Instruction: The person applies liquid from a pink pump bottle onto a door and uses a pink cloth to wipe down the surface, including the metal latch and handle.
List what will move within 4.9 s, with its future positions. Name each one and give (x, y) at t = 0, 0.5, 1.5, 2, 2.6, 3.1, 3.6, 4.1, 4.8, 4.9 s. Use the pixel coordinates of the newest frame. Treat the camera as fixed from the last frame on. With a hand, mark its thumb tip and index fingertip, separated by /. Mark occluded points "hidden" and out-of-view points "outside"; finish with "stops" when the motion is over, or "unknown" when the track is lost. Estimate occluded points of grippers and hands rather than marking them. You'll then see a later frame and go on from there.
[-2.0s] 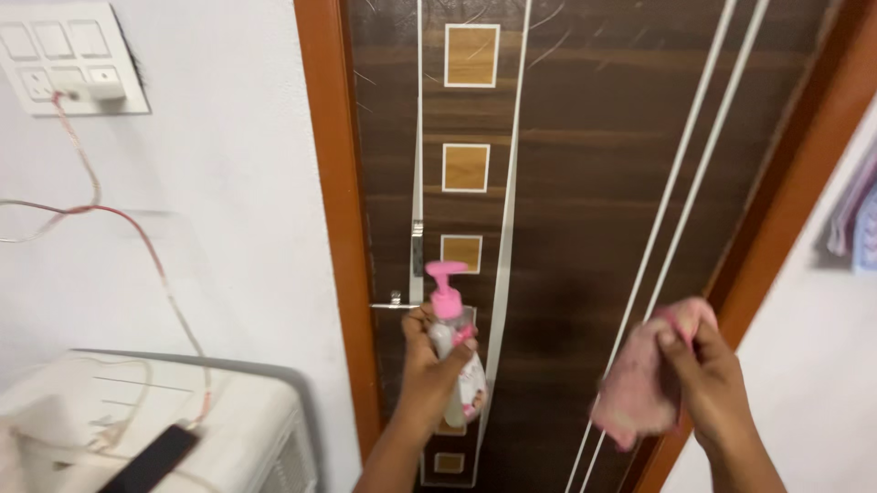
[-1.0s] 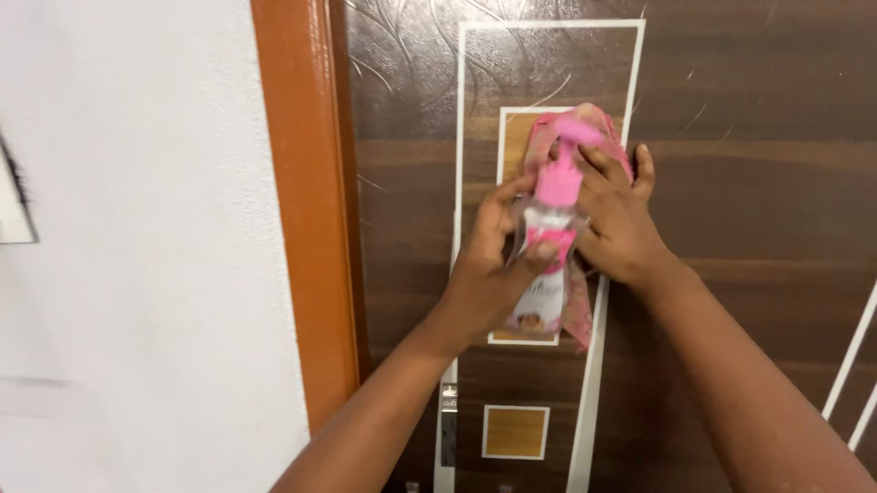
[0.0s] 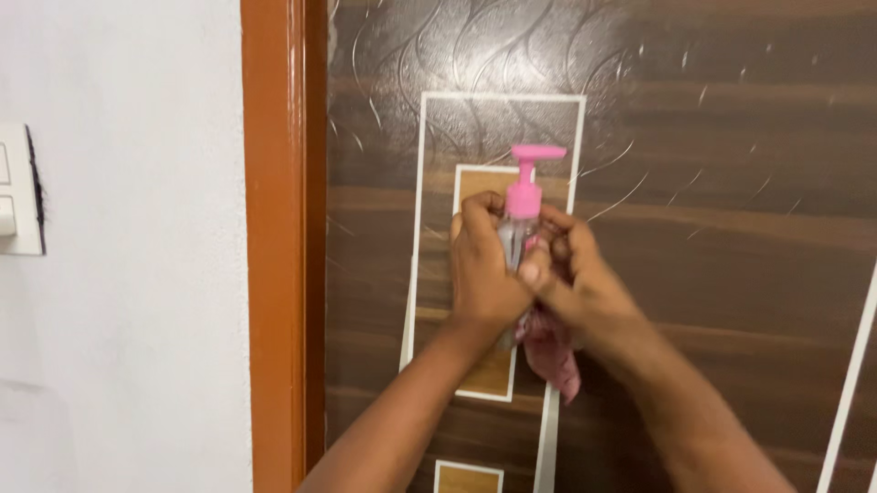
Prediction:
pink pump bottle: (518, 249) (639, 278) (679, 236) (628, 157) (497, 52) (606, 45) (808, 76) outside outside (854, 238)
pink cloth: (551, 342) (492, 352) (532, 421) (444, 335) (331, 266) (326, 268) (324, 262) (434, 308) (448, 403) (415, 416)
left hand: (540, 239)/(499, 199) (611, 278)/(588, 218) (640, 322)/(585, 304) (518, 233)/(473, 214) (325, 149)/(333, 119) (324, 155)/(334, 125) (311, 154)/(308, 138) (416, 226)/(421, 212) (449, 306)/(464, 291) (423, 315)/(435, 302)
right hand: (525, 266)/(545, 217) (572, 331)/(615, 241) (630, 167)/(725, 90) (608, 72)/outside outside outside outside outside (840, 152)/(864, 88) (768, 162)/(784, 103)

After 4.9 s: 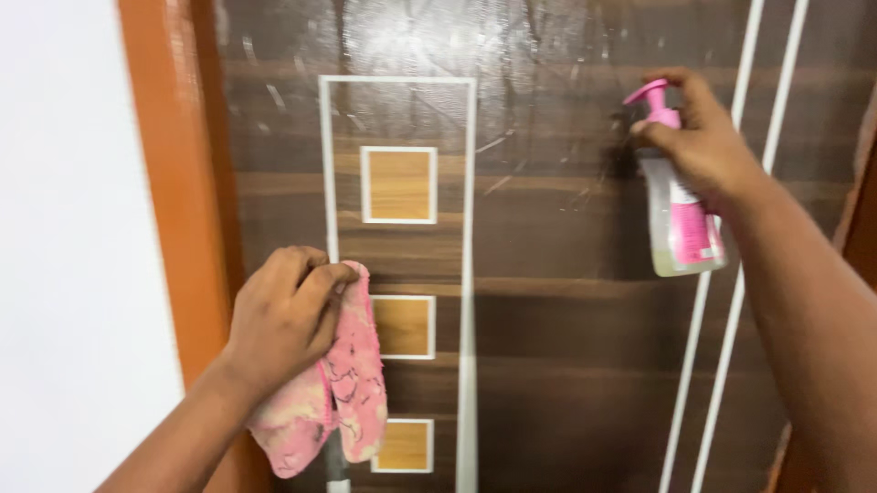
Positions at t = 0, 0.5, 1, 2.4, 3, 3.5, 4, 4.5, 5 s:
pink pump bottle: (676, 193) (321, 176) (62, 294) outside outside hidden hidden hidden hidden
pink cloth: (333, 375) (40, 491) outside outside outside (417, 319) (389, 290) (391, 92) (460, 136)
left hand: (337, 286)/(346, 273) (78, 380)/(84, 360) outside outside (77, 397)/(68, 374) (296, 310)/(290, 269) (242, 229)/(223, 164) (234, 229)/(219, 168) (223, 205)/(207, 156)
right hand: (636, 130)/(648, 77) (351, 110)/(359, 65) (223, 213)/(239, 181) outside outside/(161, 433) (438, 297)/(432, 279) (356, 303)/(349, 278) (338, 124)/(360, 103) (410, 160)/(438, 122)

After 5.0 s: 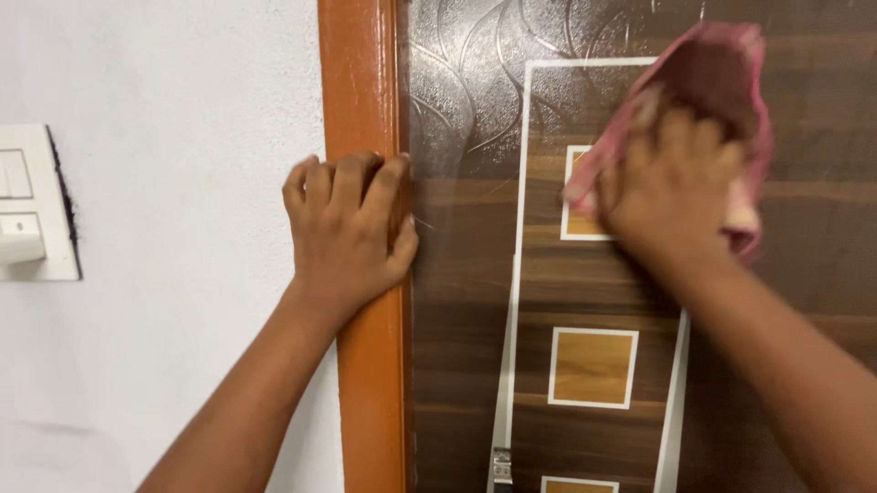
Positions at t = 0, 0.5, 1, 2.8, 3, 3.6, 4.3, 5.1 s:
pink cloth: (685, 130) (568, 62) (692, 57) hidden hidden (496, 222) (524, 29) (496, 262)
left hand: (402, 217)/(395, 159) (401, 152)/(395, 84) (404, 144)/(390, 55) (405, 103)/(398, 23) (403, 102)/(397, 23) (398, 99)/(400, 24) (397, 99)/(405, 35) (395, 94)/(398, 41)
right hand: (607, 161)/(646, 114) (500, 85)/(520, 47) (699, 76)/(720, 38) unknown

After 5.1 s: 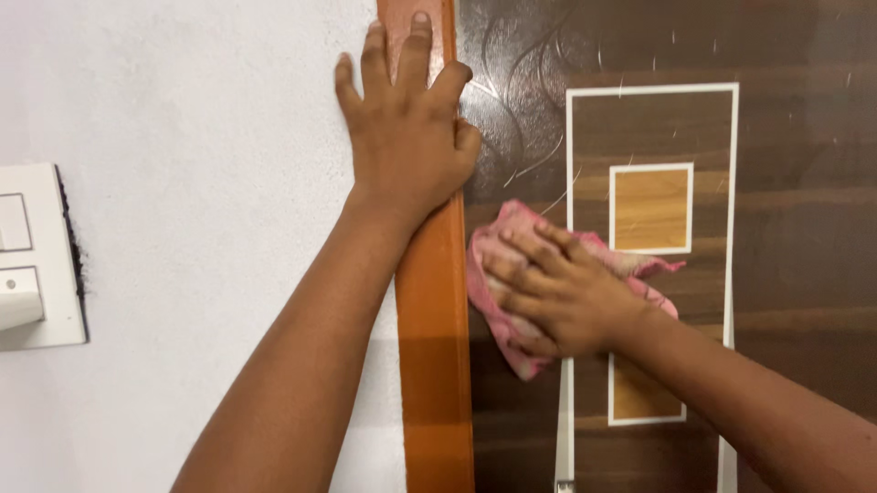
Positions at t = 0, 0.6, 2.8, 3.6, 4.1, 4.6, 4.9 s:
pink cloth: (551, 283) outside hidden (554, 72) (689, 5) outside outside
left hand: (452, 122)/(456, 72) (458, 22)/(448, 19) (494, 21)/outside (504, 9)/outside (457, 27)/outside (450, 35)/outside (436, 41)/outside
right hand: (504, 328)/(496, 275) (485, 13)/outside unknown

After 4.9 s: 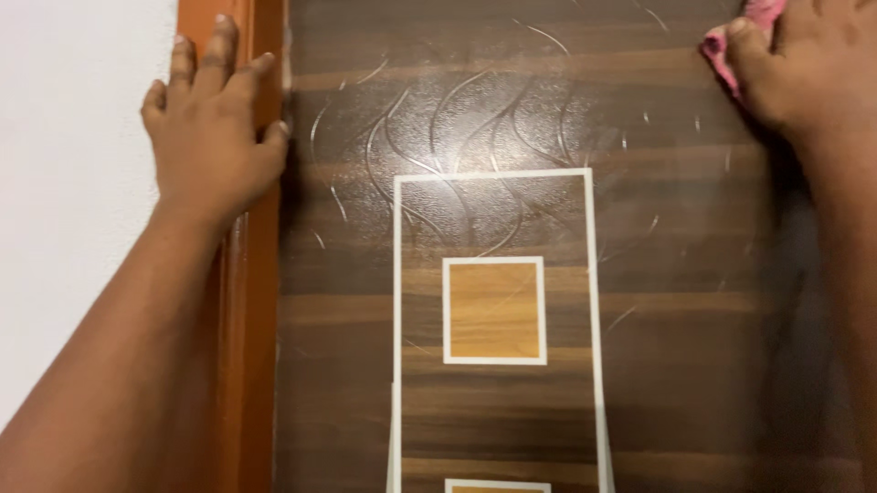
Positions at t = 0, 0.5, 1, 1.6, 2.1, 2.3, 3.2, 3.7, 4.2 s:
pink cloth: (747, 41) (781, 74) (526, 64) (374, 154) (630, 118) (732, 105) (744, 222) (393, 242) (356, 373)
left hand: (276, 131)/(265, 58) (285, 135)/(273, 72) (275, 120)/(265, 55) (266, 116)/(250, 41) (256, 125)/(244, 65) (253, 130)/(239, 72) (266, 230)/(202, 125) (250, 262)/(222, 168) (242, 254)/(249, 187)
right hand: (762, 49)/(780, 27) (737, 82)/(776, 46) (440, 68)/(467, 2) (305, 191)/(305, 129) (538, 149)/(572, 88) (633, 128)/(673, 77) (647, 193)/(702, 155) (308, 247)/(329, 189) (279, 425)/(274, 355)

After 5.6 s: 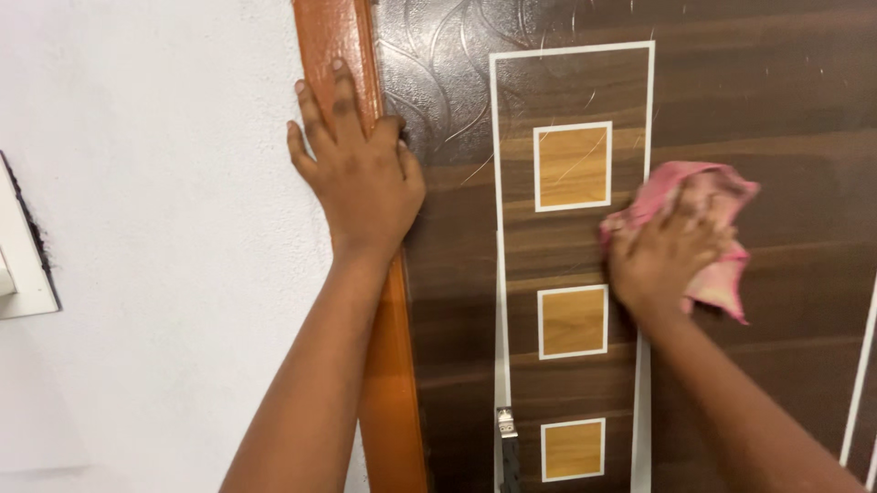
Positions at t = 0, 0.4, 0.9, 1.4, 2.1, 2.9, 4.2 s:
pink cloth: (689, 233) (496, 267) (546, 277) (769, 218) outside (749, 183) outside
left hand: (395, 148)/(394, 135) (423, 165)/(424, 155) (425, 165)/(418, 127) (429, 178)/(404, 132) (678, 173)/(646, 106) (680, 169)/(654, 108) (656, 163)/(639, 102)
right hand: (629, 214)/(681, 188) (435, 290)/(444, 245) (496, 326)/(483, 280) (695, 250)/(719, 205) outside (687, 221)/(696, 163) (826, 59)/outside

